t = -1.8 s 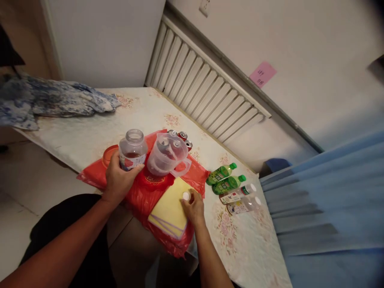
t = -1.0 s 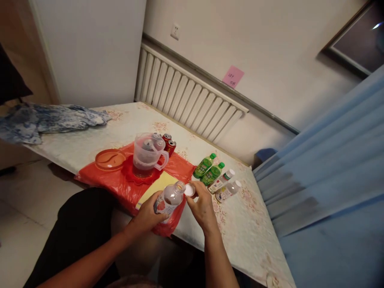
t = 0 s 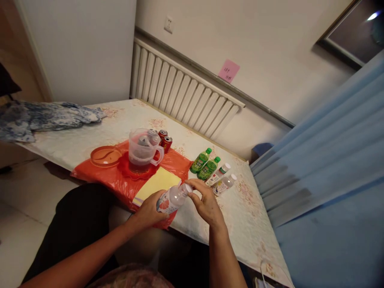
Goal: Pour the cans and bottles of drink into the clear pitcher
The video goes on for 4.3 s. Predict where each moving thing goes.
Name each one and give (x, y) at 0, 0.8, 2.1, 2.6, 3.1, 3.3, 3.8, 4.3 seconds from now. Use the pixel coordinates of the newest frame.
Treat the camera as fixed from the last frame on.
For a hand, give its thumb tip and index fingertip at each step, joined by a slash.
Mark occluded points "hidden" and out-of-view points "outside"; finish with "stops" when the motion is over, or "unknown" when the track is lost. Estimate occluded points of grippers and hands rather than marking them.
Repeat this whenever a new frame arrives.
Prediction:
clear plastic bottle with red fruit label: (172, 199) (170, 201) (176, 197) (200, 201) (232, 201) (234, 197) (233, 194) (233, 194)
white bottle cap: (188, 188) (185, 189) (186, 182) (214, 190) (247, 196) (247, 192) (244, 188) (243, 188)
left hand: (167, 214)/(169, 199) (164, 215)/(167, 200) (173, 212)/(174, 192) (177, 194)/(176, 186) (164, 185)/(163, 184) stops
right hand: (187, 191)/(183, 183) (183, 192)/(179, 185) (166, 214)/(172, 200) (190, 211)/(197, 203) (225, 204)/(230, 204) (226, 200)/(231, 200) stops

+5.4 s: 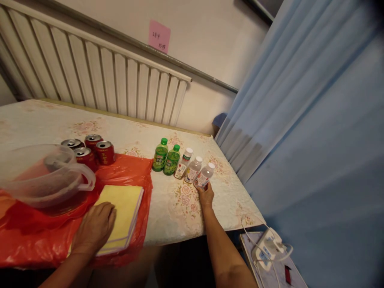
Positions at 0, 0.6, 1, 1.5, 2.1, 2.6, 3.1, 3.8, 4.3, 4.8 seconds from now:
right hand: (198, 185)/(202, 181) (198, 185)/(202, 181) (198, 186)/(202, 181) (198, 186)/(202, 181) (198, 186)/(202, 182) (198, 186)/(202, 182) (198, 186)/(202, 182) (198, 186)/(202, 181) (198, 188)/(202, 182) (193, 203)/(197, 198)

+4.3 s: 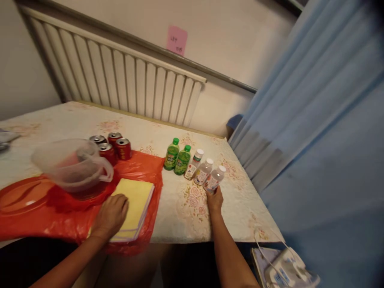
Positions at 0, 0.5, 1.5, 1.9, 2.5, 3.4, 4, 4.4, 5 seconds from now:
red drink can: (123, 149) (123, 149) (123, 148) (129, 151) (136, 189) (112, 210) (100, 219) (90, 201) (90, 177)
clear plastic pitcher: (73, 168) (73, 168) (73, 168) (73, 168) (73, 168) (73, 168) (68, 170) (84, 151) (111, 171)
left hand: (128, 202)/(127, 201) (127, 203)/(128, 206) (132, 197)/(132, 198) (133, 196)/(136, 186) (133, 203)/(137, 182) (94, 230)/(121, 203) (66, 250)/(110, 215) (65, 227)/(100, 194) (82, 192)/(94, 170)
right hand: (207, 190)/(212, 184) (201, 204)/(206, 200) (119, 153)/(125, 140) (125, 155)/(131, 142) (133, 194)/(142, 172) (111, 168)/(115, 167) (87, 157)/(98, 170) (101, 132)/(117, 148) (124, 143)/(143, 157)

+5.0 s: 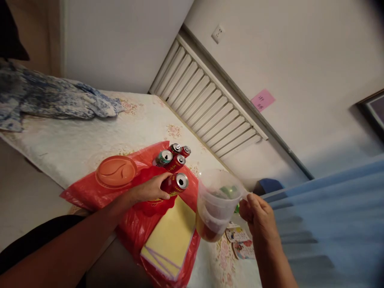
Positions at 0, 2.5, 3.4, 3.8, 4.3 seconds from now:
right hand: (248, 193)/(251, 211) (226, 180)/(233, 193) stops

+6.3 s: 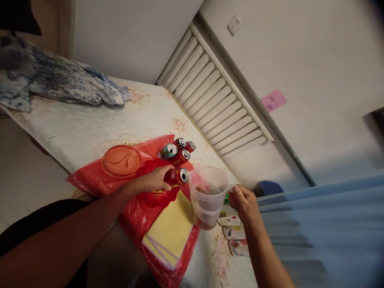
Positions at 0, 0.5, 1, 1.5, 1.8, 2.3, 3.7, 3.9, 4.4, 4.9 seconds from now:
red drink can: (177, 177) (168, 155) (154, 144) (145, 154) (141, 182) (192, 236) (226, 226) (226, 220) (220, 216) (217, 207)
clear plastic pitcher: (208, 196) (201, 180) (176, 169) (177, 170) stops
left hand: (169, 188)/(177, 174) (169, 167)/(167, 150) (159, 155)/(150, 140) (152, 162)/(140, 147) (147, 187)/(132, 167) (181, 241)/(174, 208) (180, 219)/(178, 219) stops
right hand: (233, 186)/(236, 200) (237, 177)/(235, 191) (206, 174)/(203, 188) unknown

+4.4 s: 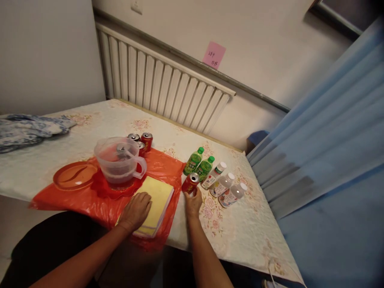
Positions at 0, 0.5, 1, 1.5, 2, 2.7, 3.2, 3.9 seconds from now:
red drink can: (191, 183) (189, 177) stops
right hand: (186, 191)/(193, 185) (185, 186)/(191, 181) (185, 182)/(191, 177) (185, 183)/(191, 178) (185, 187)/(191, 181) stops

